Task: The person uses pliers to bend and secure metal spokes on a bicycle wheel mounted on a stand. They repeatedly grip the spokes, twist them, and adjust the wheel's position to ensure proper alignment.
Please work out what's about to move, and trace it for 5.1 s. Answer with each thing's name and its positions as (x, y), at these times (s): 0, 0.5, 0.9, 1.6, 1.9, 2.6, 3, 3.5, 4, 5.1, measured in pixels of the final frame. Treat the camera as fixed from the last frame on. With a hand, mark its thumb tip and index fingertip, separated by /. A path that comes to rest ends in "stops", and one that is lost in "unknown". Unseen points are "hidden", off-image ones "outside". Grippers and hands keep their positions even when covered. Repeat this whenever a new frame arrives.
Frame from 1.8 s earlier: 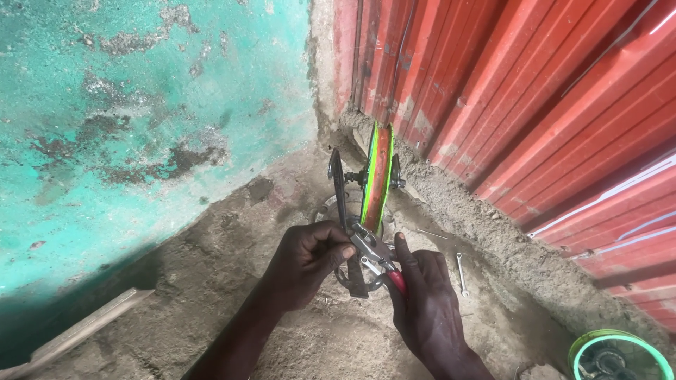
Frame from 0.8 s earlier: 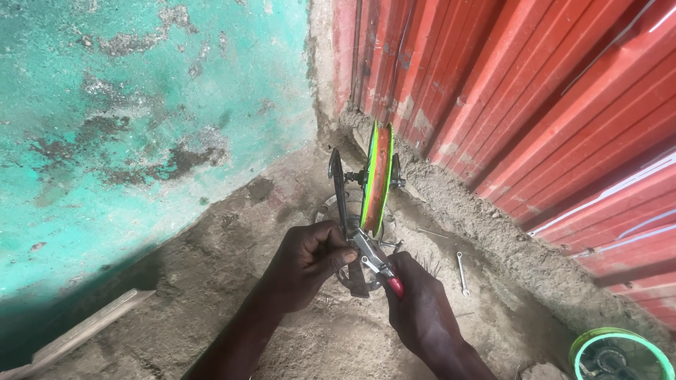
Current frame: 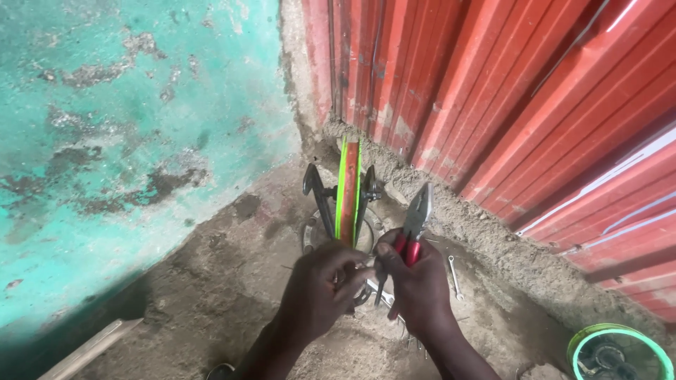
red-handled pliers: (412, 234) (440, 219) (448, 219) (453, 220) (456, 222) (459, 226) (439, 229) (402, 249) (411, 231) (420, 246)
small green bicycle wheel with red rim strip: (349, 193) (350, 193) (353, 189) (354, 191) (356, 191) (358, 192) (358, 195) (352, 192) (356, 200) (367, 195)
thin metal spoke: (370, 261) hidden hidden hidden hidden hidden hidden (331, 219) (338, 206) (335, 202)
left hand: (368, 274)/(362, 267) (340, 251)/(341, 247) (350, 251)/(340, 243) (335, 239)/(334, 236) (329, 229)/(330, 216) (323, 219)/(326, 208) (335, 235)/(335, 217) (357, 237)/(357, 235) (322, 222)/(329, 220) (320, 208)/(325, 201)
right hand: (383, 249)/(376, 256) (408, 225)/(410, 222) (414, 220)/(414, 219) (419, 219)/(421, 218) (426, 218)/(426, 212) (426, 218)/(429, 214) (399, 229)/(402, 224) (354, 243)/(367, 247) (368, 223)/(388, 226) (395, 237)/(393, 237)

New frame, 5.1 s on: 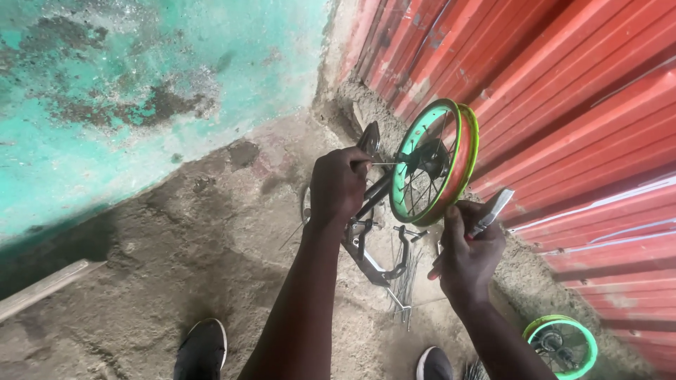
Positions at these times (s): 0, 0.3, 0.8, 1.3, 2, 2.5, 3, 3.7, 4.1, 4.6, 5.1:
red-handled pliers: (478, 225) (471, 224) (483, 228) (472, 226) (462, 226) (462, 225) (458, 225) (474, 210) (457, 183) (459, 194) (460, 199)
small green bicycle wheel with red rim strip: (434, 163) (433, 161) (435, 162) (436, 163) (435, 163) (435, 163) (433, 164) (429, 169) stops
thin metal spoke: (382, 164) (381, 168) (382, 164) (389, 162) (394, 162) (394, 161) (408, 162) (425, 163) (422, 164) (421, 167) (425, 171)
left hand: (364, 167)/(370, 161) (365, 170)/(372, 164) (363, 166)/(369, 161) (367, 166)/(371, 159) (371, 164)/(378, 160) (372, 164)/(377, 159) (390, 165)/(395, 158) (405, 170)/(414, 165) (406, 164)/(415, 159) (409, 170)/(416, 152) (408, 179)/(419, 159)
right hand: (451, 212)/(445, 211) (443, 217)/(441, 226) (449, 208)/(447, 218) (442, 219)/(440, 226) (433, 225)/(436, 225) (432, 223)/(434, 222) (431, 226)/(430, 225) (454, 201)/(446, 196) (437, 185)/(438, 172) (443, 196)/(432, 201) (439, 197)/(435, 206)

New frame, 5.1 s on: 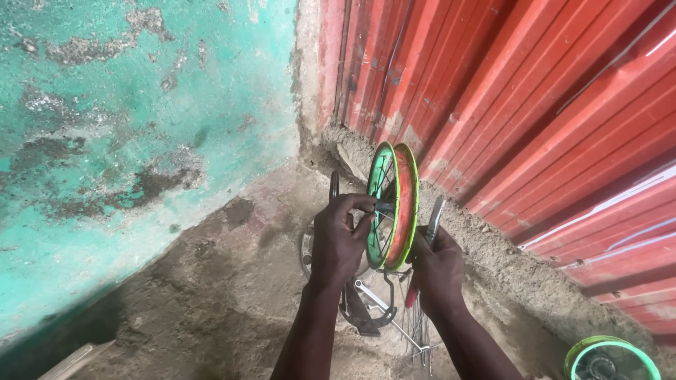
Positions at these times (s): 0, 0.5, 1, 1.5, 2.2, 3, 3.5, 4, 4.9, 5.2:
red-handled pliers: (432, 230) (429, 239) (443, 253) (448, 237) (436, 240) (438, 247) (444, 250) (444, 257) (440, 251) (444, 244)
left hand: (369, 223)/(374, 203) (381, 240)/(394, 225) (384, 222)/(393, 209) (391, 212)/(395, 213) (399, 214)/(392, 219) (385, 221)/(395, 218) (350, 209)/(352, 208) (304, 187)/(312, 201) (366, 219)/(369, 203) (369, 215)/(375, 210)
right hand: (411, 232)/(409, 241) (405, 243)/(403, 236) (399, 242)/(393, 235) (403, 225)/(407, 211) (389, 230)/(392, 234) (395, 227)/(390, 224) (398, 229)/(397, 228) (397, 238)/(397, 237) (395, 240)/(392, 239) (401, 240)/(391, 237)

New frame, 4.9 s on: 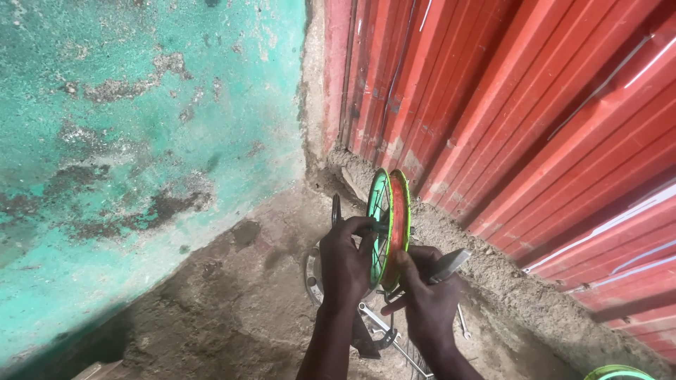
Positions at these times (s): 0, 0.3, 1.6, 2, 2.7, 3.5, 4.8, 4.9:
red-handled pliers: (441, 270) (446, 263) (432, 252) (422, 246) (427, 247) (452, 260) (441, 241) (439, 246)
small green bicycle wheel with red rim strip: (389, 229) (389, 226) (392, 229) (391, 227) (392, 229) (391, 230) (401, 220) (400, 221)
left hand: (372, 238)/(375, 223) (375, 234)/(380, 229) (375, 238)/(371, 229) (362, 229)/(359, 218) (366, 230)/(362, 219) (387, 243)/(394, 232) (397, 239)/(401, 226) (400, 238)/(401, 226)
right hand: (398, 258)/(396, 258) (405, 258)/(395, 255) (417, 248)/(421, 257) (408, 249)/(416, 266) (403, 251)/(405, 251) (412, 246)/(402, 239) (413, 248)/(414, 239) (415, 257)/(414, 234)

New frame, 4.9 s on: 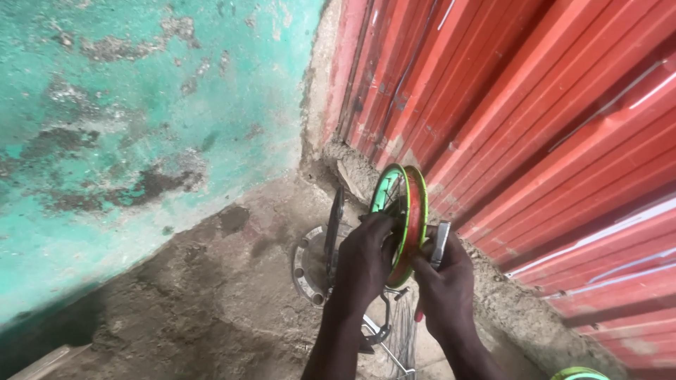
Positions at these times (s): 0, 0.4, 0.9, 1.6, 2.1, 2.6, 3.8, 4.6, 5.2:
red-handled pliers: (438, 251) (427, 257) (430, 258) (417, 257) (420, 251) (414, 261) (424, 245) (432, 246) (407, 247)
small green bicycle wheel with red rim strip: (400, 223) (402, 226) (421, 228) (430, 229) (427, 232) (411, 228) (403, 229) (402, 232) (424, 251)
thin metal spoke: hidden hidden hidden hidden hidden hidden (377, 227) (356, 250) (331, 278)
left hand: (400, 241)/(402, 228) (409, 247)/(407, 238) (399, 240)/(404, 241) (394, 250)/(404, 233) (404, 241)/(410, 242) (384, 253)/(393, 237) (360, 232)/(362, 224) (323, 213)/(324, 212) (323, 258)/(328, 241)
right hand: (413, 261)/(413, 237) (406, 263)/(408, 257) (398, 260)/(410, 249) (392, 255)/(392, 252) (396, 247)/(398, 248) (394, 260)/(404, 246) (396, 255)/(400, 243) (412, 241)/(407, 240) (370, 286)/(371, 266)

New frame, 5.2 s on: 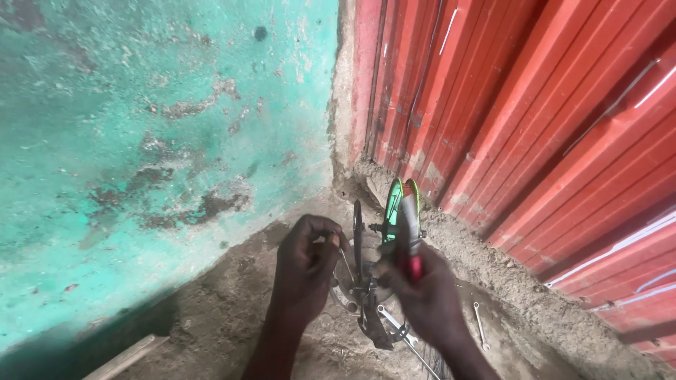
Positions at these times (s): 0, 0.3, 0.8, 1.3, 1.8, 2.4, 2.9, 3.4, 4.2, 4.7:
red-handled pliers: (412, 243) (376, 262) (375, 274) (368, 310) (365, 315) (371, 302) (383, 289) (386, 287) (374, 294) (358, 313)
thin metal spoke: (345, 263) (333, 268) (349, 282) (347, 321) (339, 316) (349, 306) (350, 285) (359, 304) (349, 322) hidden
ring-shaped metal spoke key: hidden hidden hidden (318, 301) (322, 303) (313, 280) (338, 298) (342, 299) hidden hidden
left hand: (339, 248)/(342, 235) (328, 265)/(326, 246) (342, 272)/(343, 247) (308, 261)/(326, 251) (297, 265)/(313, 263) (299, 258)/(317, 254) (339, 268)/(347, 258) (344, 274)/(354, 263) (316, 256)/(327, 247) (274, 237)/(280, 222)
right hand: (381, 275)/(383, 260) (352, 288)/(352, 287) (359, 301)/(358, 294) (352, 337)/(352, 334) (349, 342)/(349, 336) (359, 324)/(355, 320) (357, 306)/(356, 306) (361, 304)/(362, 309) (354, 317)/(354, 319) (339, 340)/(340, 342)

